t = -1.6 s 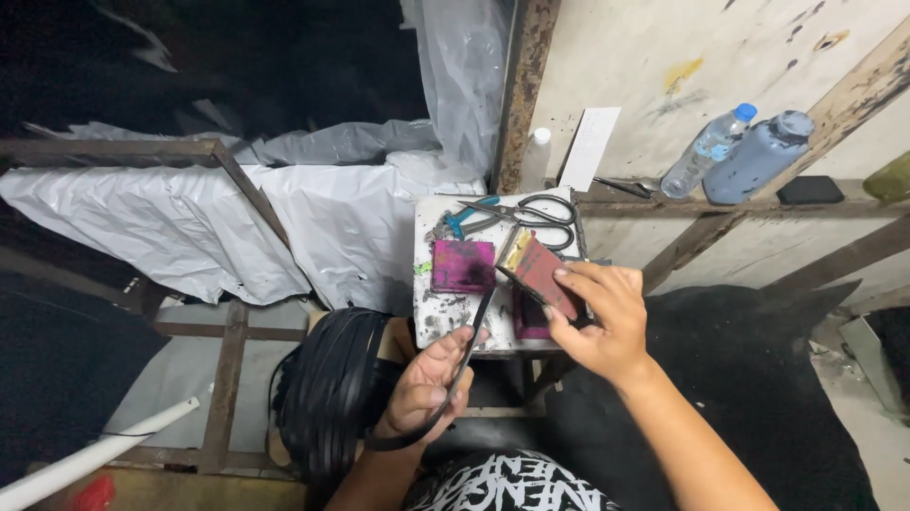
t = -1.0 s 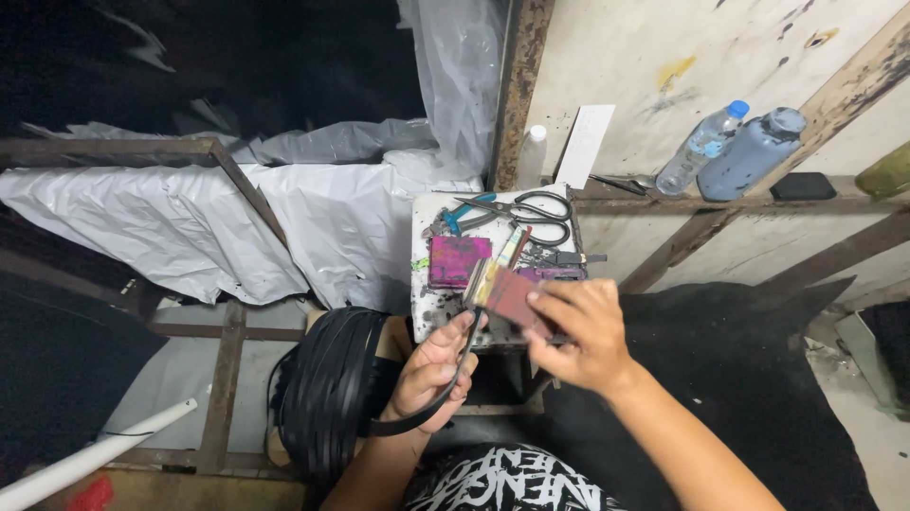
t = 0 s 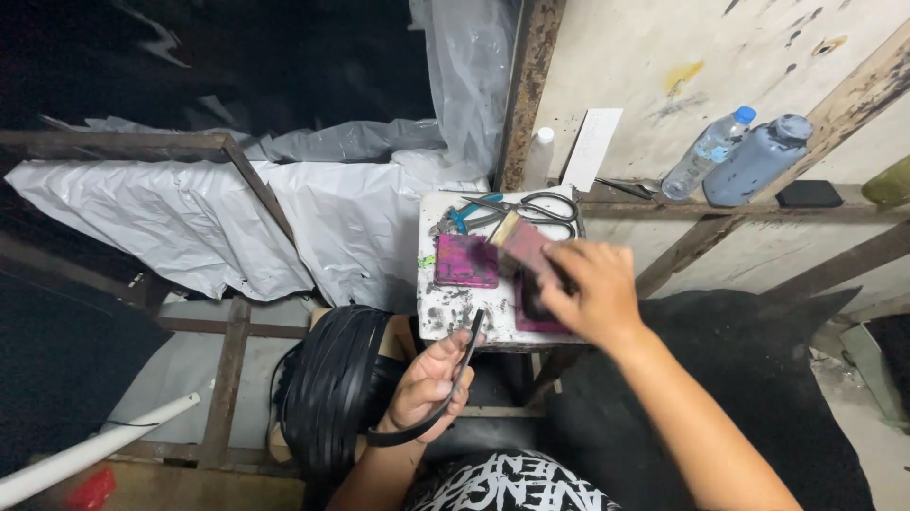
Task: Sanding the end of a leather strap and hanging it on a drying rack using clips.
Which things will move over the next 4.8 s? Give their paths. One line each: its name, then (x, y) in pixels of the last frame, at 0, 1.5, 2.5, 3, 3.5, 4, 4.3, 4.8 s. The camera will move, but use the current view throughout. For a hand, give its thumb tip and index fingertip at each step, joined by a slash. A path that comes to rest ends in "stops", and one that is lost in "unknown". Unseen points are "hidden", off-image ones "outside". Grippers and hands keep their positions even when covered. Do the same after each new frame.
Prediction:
black leather strap: (427, 422) (559, 396) (593, 415) (597, 385) (551, 314) (511, 265) (546, 247) (551, 266)
reddish-brown sanding block: (526, 248) (478, 250) stops
left hand: (452, 386)/(469, 335) (550, 392)/(554, 378) (527, 417)/(518, 423) (530, 391)/(523, 387) (427, 336)/(428, 327) (408, 306)/(412, 301) (460, 313)/(462, 305) (504, 330)/(508, 322)
right hand: (540, 284)/(543, 259) (571, 425)/(548, 402) (666, 421)/(674, 428) (672, 393)/(674, 396) (714, 315)/(709, 304) (665, 287)/(664, 285) (636, 279)/(631, 273) (588, 278)/(589, 269)

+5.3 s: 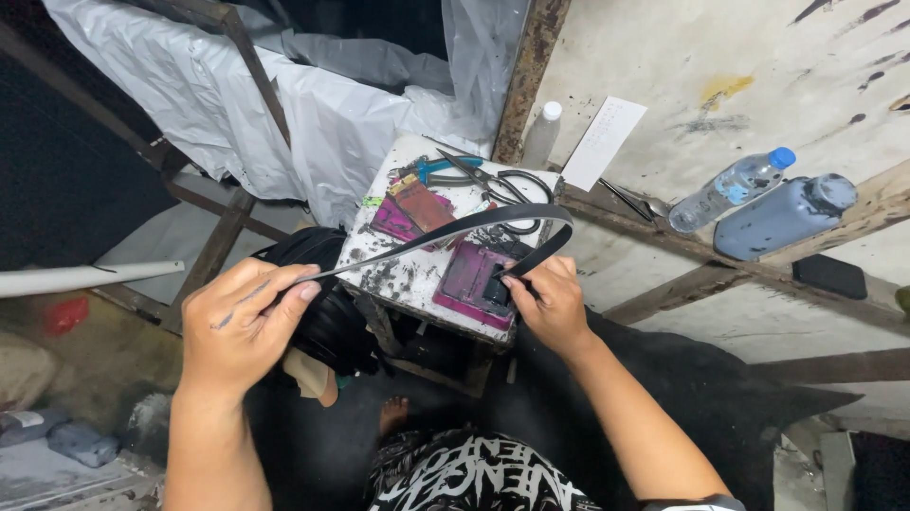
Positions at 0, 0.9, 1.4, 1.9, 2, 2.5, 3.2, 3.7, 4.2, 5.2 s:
black leather strap: (434, 236) (308, 213) (301, 235) (342, 240) (351, 238) (366, 237) (372, 239) (497, 281) (510, 286) (547, 303)
left hand: (311, 277)/(321, 271) (177, 234)/(179, 227) (187, 234)/(191, 224) (431, 270)/(436, 250) (461, 275)/(464, 259) (475, 272)/(476, 272) (476, 275)/(480, 272) (473, 278)/(480, 275) stops
right hand: (508, 277)/(507, 270) (501, 282)/(488, 262) (488, 284)/(481, 278) (480, 283)/(492, 287) (480, 283)/(495, 288) (488, 279)/(508, 290) (524, 284)/(533, 297) (559, 301)/(566, 310) (608, 318)/(613, 326) (708, 368)/(707, 372)

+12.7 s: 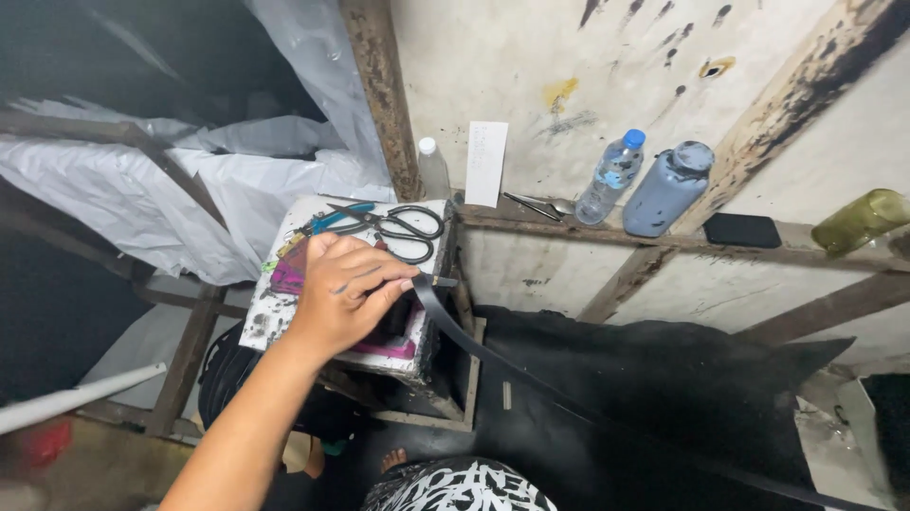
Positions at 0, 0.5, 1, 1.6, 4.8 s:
black leather strap: (547, 393) (637, 417) (611, 412) (839, 362) outside
left hand: (410, 280)/(414, 274) (565, 218)/(541, 232) (837, 190)/(761, 225) outside unknown

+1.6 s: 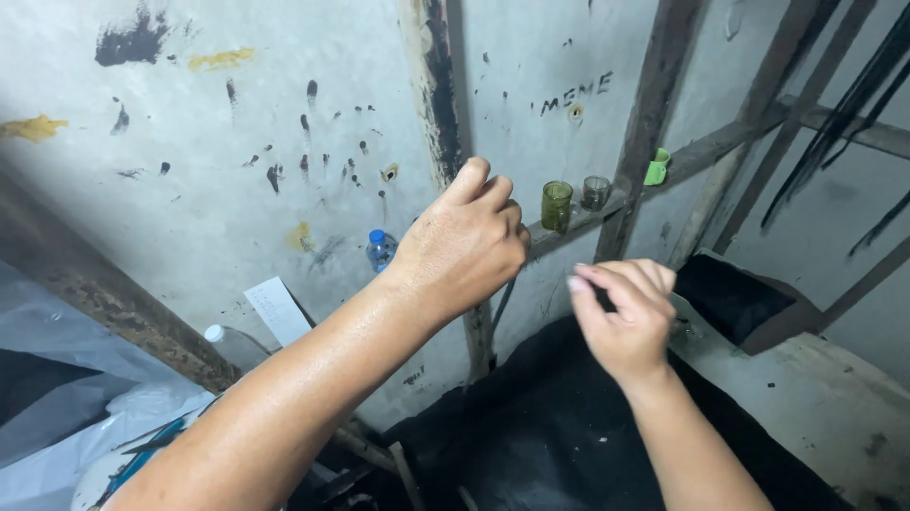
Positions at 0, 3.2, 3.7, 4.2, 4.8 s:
black leather strap: (502, 305) (881, 144) outside outside outside
right hand: (575, 277)/(578, 272) outside outside outside outside

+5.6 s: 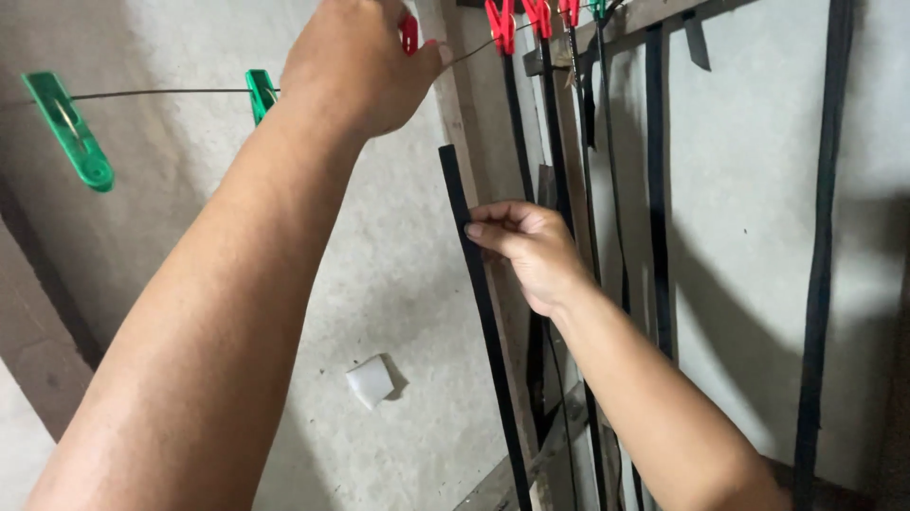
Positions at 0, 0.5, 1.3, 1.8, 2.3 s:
black leather strap: (491, 334) (466, 314) (464, 304) (461, 307) (482, 310)
red clothespin: (408, 34) (416, 90) (421, 96) (436, 89) (450, 83)
left hand: (439, 52)/(408, 36) (420, 52)/(403, 81) (432, 62)/(402, 97) unknown
right hand: (470, 234)/(475, 214) (443, 208)/(443, 192) (443, 193)/(442, 176) (470, 314)/(466, 295) (511, 422)/(505, 411)

